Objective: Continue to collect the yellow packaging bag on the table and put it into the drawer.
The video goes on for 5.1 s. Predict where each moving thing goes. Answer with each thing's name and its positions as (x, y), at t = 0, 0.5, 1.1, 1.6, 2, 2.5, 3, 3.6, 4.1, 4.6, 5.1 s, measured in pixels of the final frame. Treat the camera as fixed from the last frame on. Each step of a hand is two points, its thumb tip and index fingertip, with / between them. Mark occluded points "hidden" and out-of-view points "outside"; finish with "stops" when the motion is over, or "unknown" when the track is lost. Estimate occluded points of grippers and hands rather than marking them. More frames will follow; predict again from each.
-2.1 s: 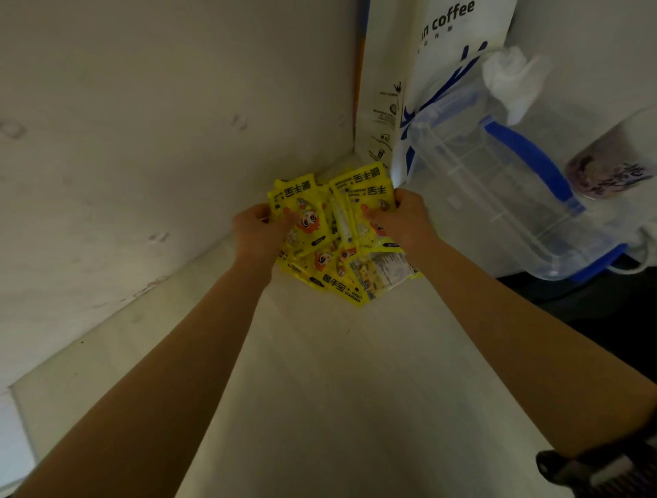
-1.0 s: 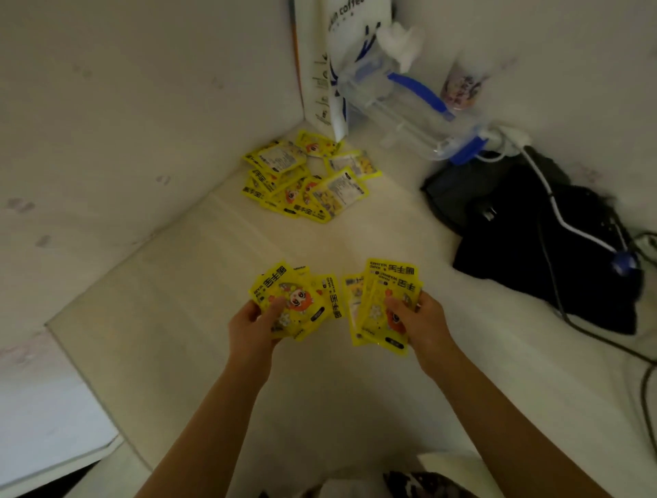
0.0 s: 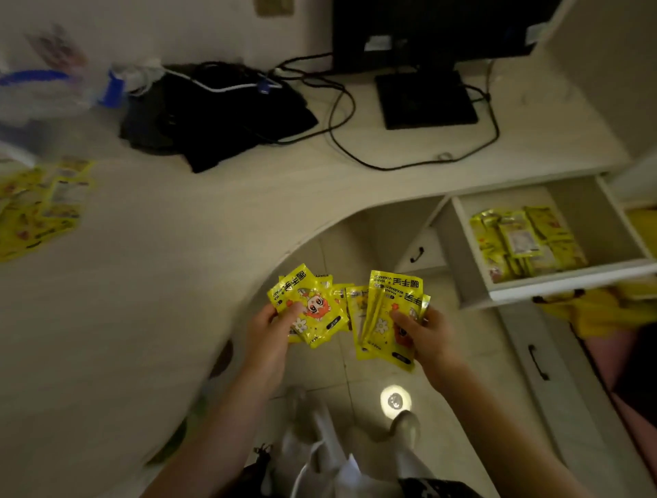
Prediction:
bunch of yellow packets: (309, 307) (492, 331) (536, 249) (539, 230) (530, 247) (514, 261) (513, 260) (545, 247) hidden hidden hidden
bunch of yellow packets: (388, 317) (597, 366) (632, 263) (626, 222) (607, 229) (580, 243) (583, 246) (619, 232) (619, 232) hidden hidden
left hand: (303, 305)/(302, 301) (480, 329)/(480, 326) (528, 248)/(524, 245) (532, 230)/(526, 223) (523, 247)/(517, 242) (507, 262)/(500, 259) (506, 263)/(501, 265) (535, 249)/(519, 246) (500, 299)/(486, 292) (379, 364)/(365, 356) (242, 327)/(234, 323)
right hand: (390, 313)/(392, 312) (594, 358)/(594, 355) (623, 262)/(626, 260) (622, 219)/(618, 219) (594, 231)/(598, 229) (577, 246)/(573, 243) (592, 240)/(589, 247) (595, 224)/(576, 220) (528, 266)/(505, 261) (406, 311)/(386, 303) (279, 269)/(268, 267)

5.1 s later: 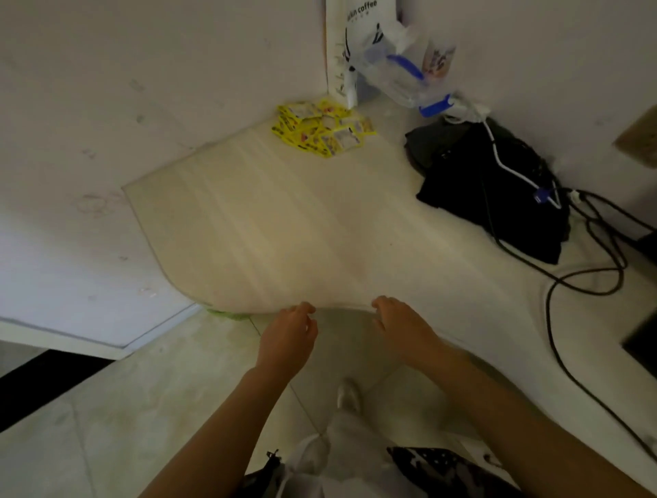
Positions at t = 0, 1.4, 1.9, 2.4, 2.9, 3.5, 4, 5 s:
stack of yellow packets: (302, 112) (302, 112) (304, 111) (307, 124) (292, 143) (277, 135) (283, 149) (274, 139)
stack of yellow packets: (347, 139) (347, 139) (336, 143) (336, 146) (327, 163) (343, 131) (326, 111) (327, 128)
left hand: (313, 314)/(314, 305) (276, 137)/(277, 137) (299, 102)/(296, 99) (306, 115)/(304, 105) (295, 137)/(290, 125) (277, 127)/(271, 123) (280, 129)/(275, 127) (276, 129)/(267, 119)
right hand: (377, 314)/(373, 303) (334, 133)/(336, 132) (338, 131)/(331, 122) (332, 135)/(331, 127) (329, 150)/(326, 147) (342, 116)/(342, 117) (331, 104)/(329, 105) (325, 118)/(327, 118)

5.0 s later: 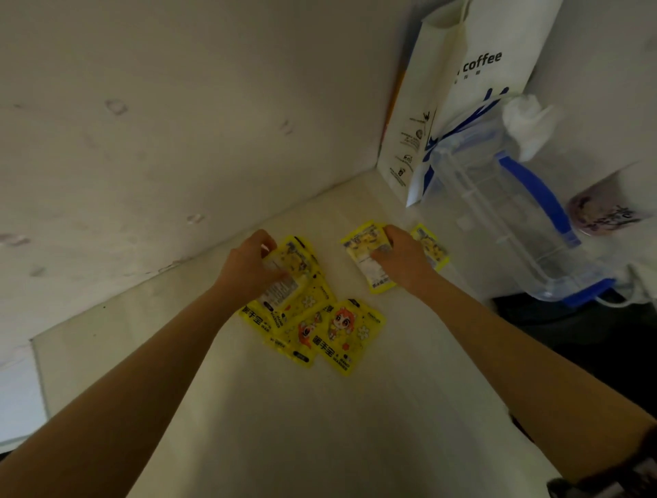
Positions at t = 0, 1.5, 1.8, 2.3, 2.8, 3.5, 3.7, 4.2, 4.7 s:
stack of yellow packets: (284, 275) (270, 375) (269, 379) (274, 377) (265, 404) outside outside outside outside
stack of yellow packets: (372, 256) (398, 289) (388, 285) (374, 290) (400, 297) outside outside outside outside
left hand: (290, 272)/(275, 251) (268, 375)/(258, 356) (269, 372)/(260, 337) (273, 375)/(267, 357) (272, 397)/(261, 386) outside outside outside outside
right hand: (372, 249)/(375, 242) (400, 280)/(417, 279) (392, 277)/(412, 271) (374, 283)/(387, 273) (402, 288)/(413, 278) outside outside outside outside

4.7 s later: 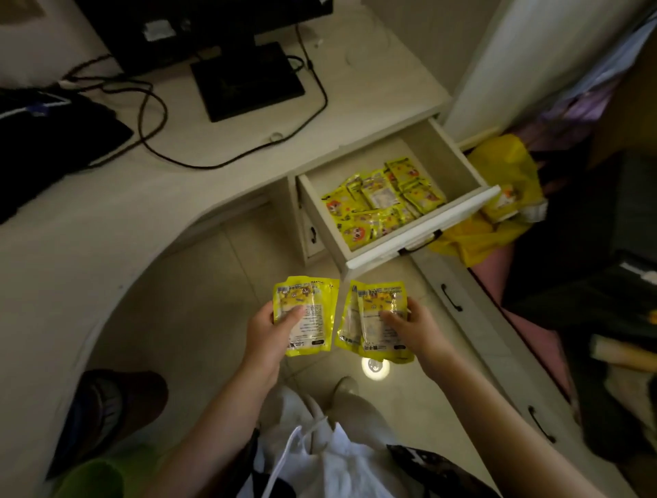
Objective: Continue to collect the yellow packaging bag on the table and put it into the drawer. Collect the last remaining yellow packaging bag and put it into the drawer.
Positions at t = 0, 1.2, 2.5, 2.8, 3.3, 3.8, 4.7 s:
stack of yellow packets: (306, 315) (357, 199) (354, 197) (353, 197) (353, 197) (353, 197) hidden
stack of yellow packets: (377, 320) (413, 168) (400, 171) (400, 171) (400, 171) (400, 171) hidden
left hand: (304, 309)/(301, 307) (359, 182)/(345, 192) (356, 207)/(349, 206) (356, 204)/(345, 202) (344, 243)/(333, 240) (259, 370)/(250, 367) outside
right hand: (382, 312)/(385, 304) (415, 158)/(419, 157) (429, 166)/(424, 170) (431, 151)/(422, 154) (376, 190)/(366, 191) (282, 292)/(273, 292) outside

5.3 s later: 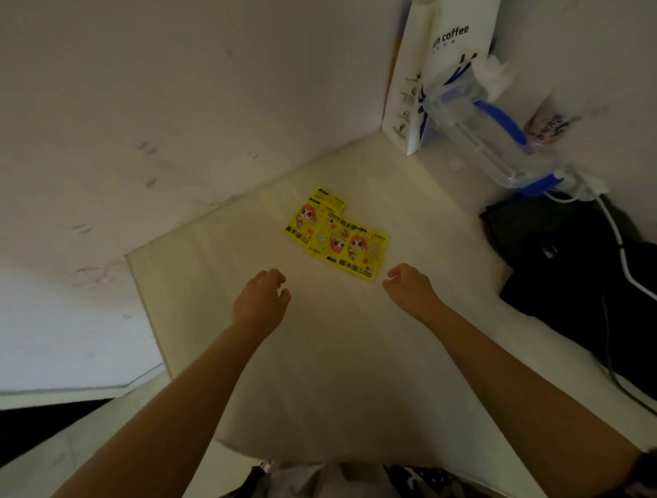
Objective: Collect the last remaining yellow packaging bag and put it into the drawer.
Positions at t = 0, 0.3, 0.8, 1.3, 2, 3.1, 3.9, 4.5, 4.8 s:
pair of yellow cartoon packets: (311, 216) (311, 216) (315, 212) (301, 214) (319, 208) (310, 218) (347, 320) outside outside
pair of yellow cartoon packets: (353, 247) (353, 247) (350, 249) (370, 250) (330, 240) (350, 241) (415, 366) outside outside
left hand: (285, 286)/(282, 278) (288, 239)/(283, 228) (311, 220)/(295, 211) (296, 214)/(286, 211) (315, 203)/(303, 200) (308, 209)/(295, 210) (342, 308)/(336, 300) outside/(427, 485) outside
right hand: (384, 280)/(389, 275) (370, 251)/(394, 253) (352, 244)/(389, 226) (359, 241)/(391, 225) (326, 228)/(353, 222) (349, 228)/(352, 226) (422, 350)/(433, 347) outside outside

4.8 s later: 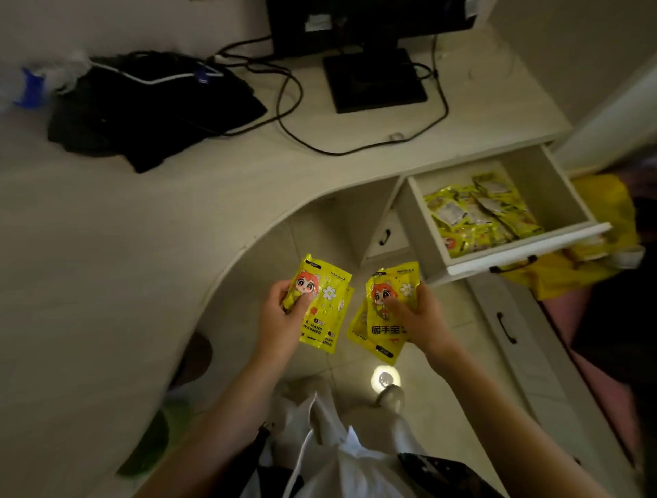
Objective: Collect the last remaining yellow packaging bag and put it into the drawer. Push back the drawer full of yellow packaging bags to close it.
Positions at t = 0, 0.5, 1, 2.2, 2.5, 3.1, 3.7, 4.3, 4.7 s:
pair of yellow cartoon packets: (320, 303) (456, 303) (483, 236) (477, 225) (472, 225) stops
pair of yellow cartoon packets: (386, 310) (520, 314) (549, 230) (508, 211) stops
white desk drawer: (498, 214) (498, 214) (498, 214) (498, 214) (498, 214) (498, 214) (498, 210) (491, 210) (482, 194)
left hand: (311, 293)/(302, 284) (449, 292)/(446, 285) (484, 230)/(472, 220) (476, 215)/(458, 218) (464, 228)/(452, 227) (475, 226)/(470, 224) (482, 261)/(475, 272) (479, 254)/(479, 258) (467, 227)/(466, 234)
right hand: (385, 299)/(392, 290) (524, 303)/(524, 291) (552, 215)/(555, 214) (507, 203)/(503, 192) (518, 206)/(512, 196) (569, 185)/(556, 186) (587, 227)/(582, 235) (581, 228)/(574, 228) (567, 203)/(562, 205)

